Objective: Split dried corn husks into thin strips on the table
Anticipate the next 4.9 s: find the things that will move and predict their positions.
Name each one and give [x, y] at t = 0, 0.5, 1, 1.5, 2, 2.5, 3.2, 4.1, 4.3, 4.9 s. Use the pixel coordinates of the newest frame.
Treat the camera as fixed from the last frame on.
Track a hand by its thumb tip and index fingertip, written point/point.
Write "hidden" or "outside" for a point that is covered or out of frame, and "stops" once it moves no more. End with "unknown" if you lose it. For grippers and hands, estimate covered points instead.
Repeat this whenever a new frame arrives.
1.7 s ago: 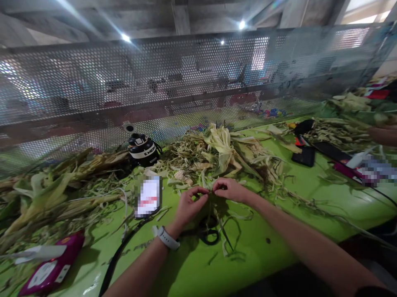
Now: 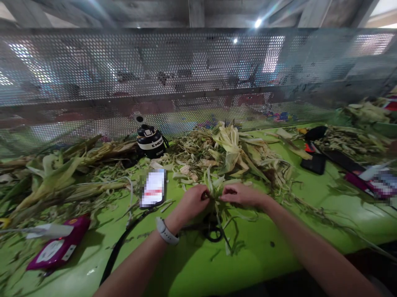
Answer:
bunch of corn husk strips: [215, 193] [217, 191] [219, 189] [217, 193] [216, 192] [214, 187] [213, 187] [211, 186] stops
left hand: [205, 199]/[208, 199] [211, 197]/[208, 202] [209, 182]/[210, 186] [217, 193]/[212, 198] [219, 196]/[212, 202] [219, 196]/[215, 195] [214, 196]/[213, 193] [206, 191]/[213, 192] [207, 193]/[215, 191] [213, 188]/[213, 198]
right hand: [223, 199]/[225, 201] [222, 186]/[226, 191] [223, 177]/[224, 183] [217, 189]/[223, 195] [217, 195]/[225, 199] [221, 183]/[225, 190] [216, 193]/[219, 197] [218, 187]/[221, 193] [215, 193]/[219, 197] [211, 199]/[215, 201]

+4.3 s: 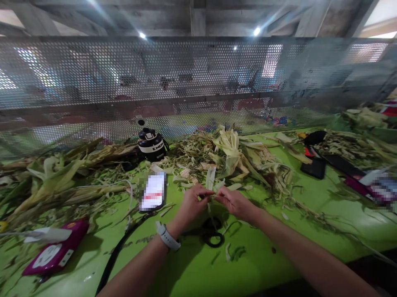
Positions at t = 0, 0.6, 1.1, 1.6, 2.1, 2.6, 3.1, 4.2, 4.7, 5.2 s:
black scissors: [205, 233] [205, 233] [205, 233] [205, 233] [205, 233] [205, 233] [205, 233] [205, 233] [200, 236] [211, 239]
bunch of corn husk strips: [212, 190] [211, 187] [214, 189] [213, 189] [211, 184] [216, 192] [216, 192] [209, 176] [194, 184] [194, 183]
left hand: [208, 196]/[215, 195] [213, 191]/[213, 202] [222, 201]/[220, 200] [213, 192]/[212, 196] [202, 185]/[202, 186] [213, 188]/[209, 198] [213, 189]/[209, 201] [199, 178]/[197, 177] [196, 179]/[199, 179] [199, 178]/[206, 183]
right hand: [216, 197]/[220, 201] [212, 202]/[215, 205] [216, 190]/[220, 195] [217, 189]/[220, 191] [227, 185]/[232, 189] [227, 179]/[234, 187] [225, 183]/[231, 189] [240, 168]/[242, 169] [214, 244]/[210, 231] [234, 242]/[228, 236]

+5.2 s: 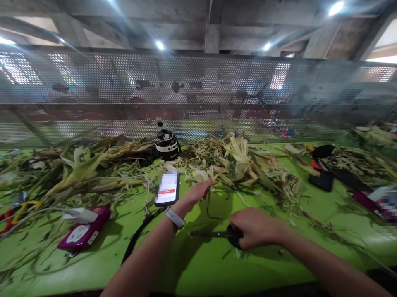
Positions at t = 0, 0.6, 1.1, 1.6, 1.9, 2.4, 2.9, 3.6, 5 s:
black scissors: [223, 234] [238, 204] [233, 201] [231, 199] [232, 199] [232, 200] [235, 203] [234, 205] [241, 193]
bunch of corn husk strips: [207, 182] [212, 183] [214, 183] [214, 184] [215, 184] [216, 184] [215, 184] [215, 184] [221, 187]
left hand: [213, 178]/[217, 184] [214, 179]/[216, 180] [213, 180]/[216, 180] [215, 181]/[218, 182] [215, 182]/[218, 182] [215, 181]/[219, 182] [215, 180]/[219, 182] [216, 181]/[219, 183] [223, 184]/[222, 193]
right hand: [244, 241]/[238, 235] [235, 212]/[241, 208] [233, 214]/[240, 210] [233, 212]/[240, 207] [233, 211]/[241, 208] [232, 211]/[240, 210] [236, 207]/[242, 213] [235, 207]/[242, 215] [240, 197]/[246, 203]

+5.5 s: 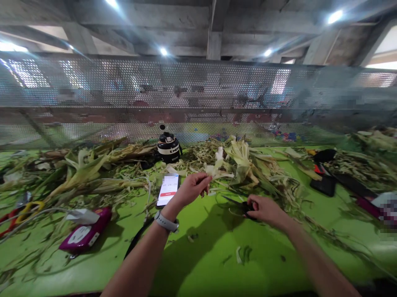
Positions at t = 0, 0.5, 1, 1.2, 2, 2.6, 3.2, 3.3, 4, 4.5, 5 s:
black scissors: [241, 205] [246, 221] stops
bunch of corn husk strips: [216, 172] [223, 212] [222, 197] [220, 197] [216, 195] [216, 188] [227, 186] [230, 191] [224, 195] [221, 191] [222, 185]
left hand: [215, 179]/[210, 189] [212, 194]/[211, 198] [217, 180]/[218, 194] [217, 182]/[213, 186] [217, 180]/[214, 184] [214, 180]/[214, 177] [221, 191]/[218, 184] [221, 192]/[222, 189] [219, 191]/[219, 186] [224, 194]/[218, 194] [220, 186]/[222, 183]
right hand: [248, 214]/[249, 209] [217, 205]/[220, 207] [215, 184]/[216, 189] [218, 188]/[219, 194] [222, 186]/[225, 192] [219, 190]/[220, 196] [229, 180]/[225, 180] [229, 181]/[227, 185] [231, 189]/[224, 188] [233, 194]/[224, 188] [233, 177]/[231, 174]

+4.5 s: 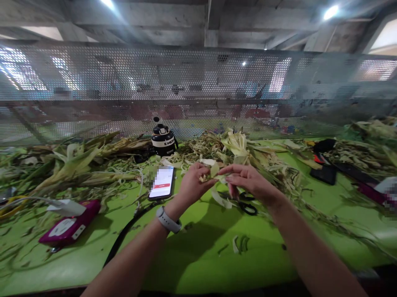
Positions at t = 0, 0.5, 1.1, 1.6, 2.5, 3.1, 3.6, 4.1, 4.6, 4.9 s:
bunch of corn husk strips: [216, 177] [217, 172] [209, 174] [202, 181] [211, 178] [205, 180] [209, 181] [210, 180] [220, 174] [219, 168]
left hand: [219, 181]/[213, 182] [215, 173]/[217, 170] [204, 170]/[206, 169] [195, 171]/[195, 171] [209, 170]/[210, 179] [208, 169]/[212, 172] [213, 170]/[210, 178] [211, 174]/[207, 180] [221, 184]/[219, 182] [219, 179]/[218, 170]
right hand: [227, 179]/[218, 174] [229, 163]/[227, 161] [221, 178]/[223, 186] [217, 187]/[219, 194] [217, 178]/[219, 186] [215, 182]/[216, 182] [210, 186]/[214, 187] [212, 180]/[217, 183] [218, 173]/[224, 179] [224, 171]/[227, 177]

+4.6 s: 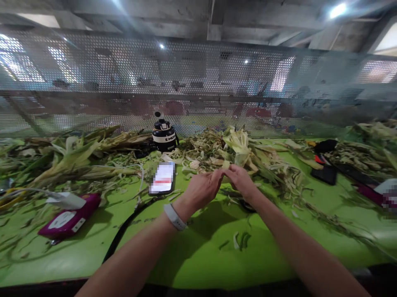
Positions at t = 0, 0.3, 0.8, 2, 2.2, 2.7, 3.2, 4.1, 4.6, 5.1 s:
bunch of corn husk strips: [223, 171] [221, 165] [224, 181] [220, 176] [220, 175] [215, 174] [215, 173] [214, 171] [208, 177] [225, 170]
left hand: [224, 181]/[221, 179] [221, 176]/[220, 167] [224, 178]/[222, 178] [211, 172]/[213, 173] [210, 171]/[214, 172] [215, 172]/[213, 173] [214, 172]/[212, 176] [214, 165]/[212, 170] [211, 165]/[209, 172] [225, 173]/[219, 181]
right hand: [220, 170]/[226, 176] [227, 168]/[229, 174] [224, 165]/[226, 175] [220, 174]/[219, 171] [221, 172]/[220, 170] [216, 177]/[214, 173] [222, 170]/[222, 171] [233, 161]/[233, 167] [213, 193]/[201, 178] [226, 168]/[222, 168]

